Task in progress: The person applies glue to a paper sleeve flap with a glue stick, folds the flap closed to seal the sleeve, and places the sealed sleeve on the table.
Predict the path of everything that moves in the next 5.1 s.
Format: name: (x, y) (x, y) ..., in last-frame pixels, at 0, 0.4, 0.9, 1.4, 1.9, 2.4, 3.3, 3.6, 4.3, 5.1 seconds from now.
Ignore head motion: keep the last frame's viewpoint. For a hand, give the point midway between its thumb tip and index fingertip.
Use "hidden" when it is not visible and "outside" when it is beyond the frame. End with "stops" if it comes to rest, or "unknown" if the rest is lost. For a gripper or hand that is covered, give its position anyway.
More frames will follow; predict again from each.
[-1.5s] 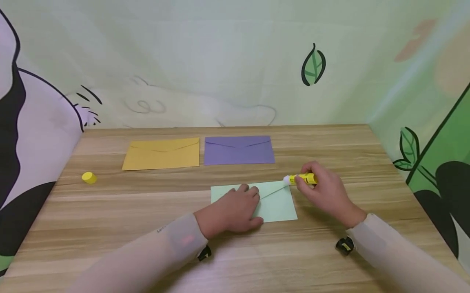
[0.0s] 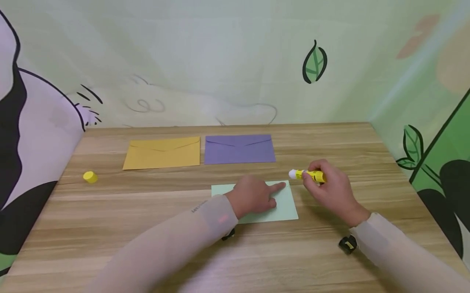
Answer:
yellow glue stick: (308, 176) (307, 175) (314, 177) (312, 179) (309, 177) (307, 179) (300, 182) (292, 189) (260, 198) (256, 197)
left hand: (274, 189) (275, 190) (269, 192) (264, 199) (247, 202) (242, 206) (241, 205) (234, 206) (232, 201) (231, 203)
right hand: (299, 172) (298, 172) (304, 173) (302, 174) (300, 173) (299, 175) (291, 178) (281, 187) (249, 197) (248, 193)

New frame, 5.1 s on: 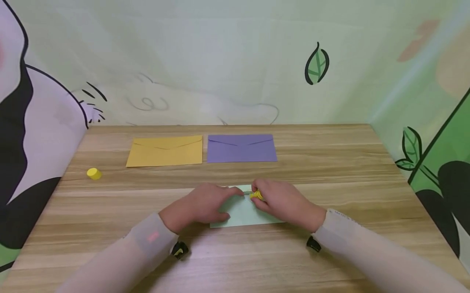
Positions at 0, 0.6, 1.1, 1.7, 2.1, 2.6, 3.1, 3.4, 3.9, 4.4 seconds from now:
light green envelope: (252, 205) (252, 205) (252, 205) (252, 205) (252, 204) (252, 204) (252, 204) (252, 204) (261, 203) (278, 196)
yellow glue stick: (258, 195) (262, 195) (257, 196) (273, 190) (277, 189) (283, 187) (289, 184) (291, 182) (294, 179) (300, 177)
left hand: (233, 201) (232, 201) (232, 199) (238, 203) (241, 201) (243, 201) (243, 201) (240, 203) (243, 201) (259, 195)
right hand: (250, 192) (252, 192) (248, 193) (263, 187) (266, 185) (272, 183) (277, 181) (281, 179) (285, 178) (290, 175)

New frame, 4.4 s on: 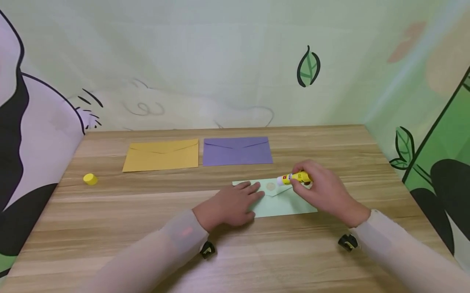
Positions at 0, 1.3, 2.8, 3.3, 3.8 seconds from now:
light green envelope: (274, 198) (303, 189) (319, 170) (318, 159) (316, 150)
yellow glue stick: (295, 178) (307, 171) (321, 167) (320, 171) hidden
left hand: (255, 197) (266, 193) (292, 192) (291, 178) unknown
right hand: (285, 176) (297, 169) (311, 165) (311, 168) unknown

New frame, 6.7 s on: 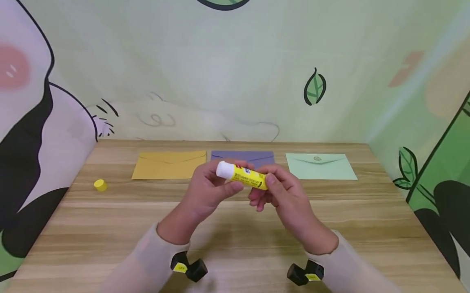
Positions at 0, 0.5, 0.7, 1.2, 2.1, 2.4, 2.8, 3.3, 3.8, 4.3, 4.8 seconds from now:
yellow glue stick: (245, 176) (244, 180) (243, 182) (244, 191) (247, 198) (247, 199) (249, 202) (251, 213) (250, 217) (254, 233) (254, 233)
left hand: (242, 174) (241, 178) (241, 180) (242, 186) (245, 194) (245, 195) (249, 198) (251, 209) (252, 215) (254, 230) (254, 231)
right hand: (255, 173) (254, 182) (255, 187) (258, 186) (256, 196) (257, 201) (259, 204) (261, 204) (264, 210) (265, 211) (268, 222)

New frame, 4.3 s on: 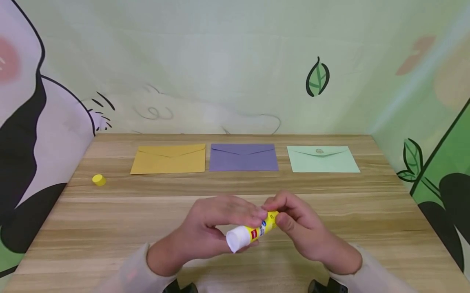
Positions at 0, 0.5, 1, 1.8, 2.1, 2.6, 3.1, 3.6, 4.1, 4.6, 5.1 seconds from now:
yellow glue stick: (253, 231) (254, 230) (251, 222) (249, 229) (248, 226) (253, 224) (254, 230) (256, 230) (257, 229) (259, 222) (256, 221)
yellow glue stick cap: (98, 180) (98, 180) (98, 180) (98, 180) (98, 180) (98, 180) (99, 180) (99, 179) (98, 184) (129, 186) (181, 205)
left hand: (254, 228) (254, 228) (252, 221) (250, 224) (245, 217) (193, 199) (131, 174) (110, 175) (108, 181) (138, 184) (185, 203)
right hand: (265, 208) (268, 219) (262, 208) (248, 223) (248, 226) (252, 223) (253, 227) (254, 227) (256, 225) (257, 220) (256, 219)

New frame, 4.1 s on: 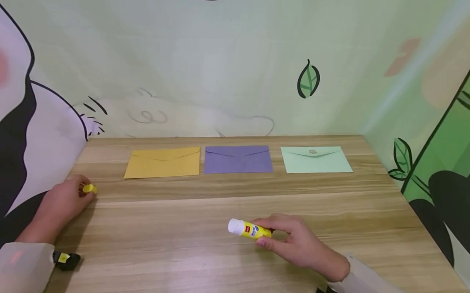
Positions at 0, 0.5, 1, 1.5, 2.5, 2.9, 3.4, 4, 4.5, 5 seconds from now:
yellow glue stick: (250, 230) (252, 223) (250, 223) (245, 230) (249, 230) (250, 233) (250, 243) (248, 246) (248, 239) (237, 226)
yellow glue stick cap: (90, 189) (122, 190) (172, 209) (206, 225) (220, 228) (222, 231) (225, 243) (221, 244) (225, 235) (220, 218)
left hand: (101, 185) (132, 188) (179, 206) (210, 222) (221, 225) (223, 229) (226, 238) (225, 237) (227, 230) (230, 214)
right hand: (250, 227) (251, 221) (249, 221) (244, 227) (246, 226) (245, 229) (242, 238) (239, 240) (238, 236) (229, 225)

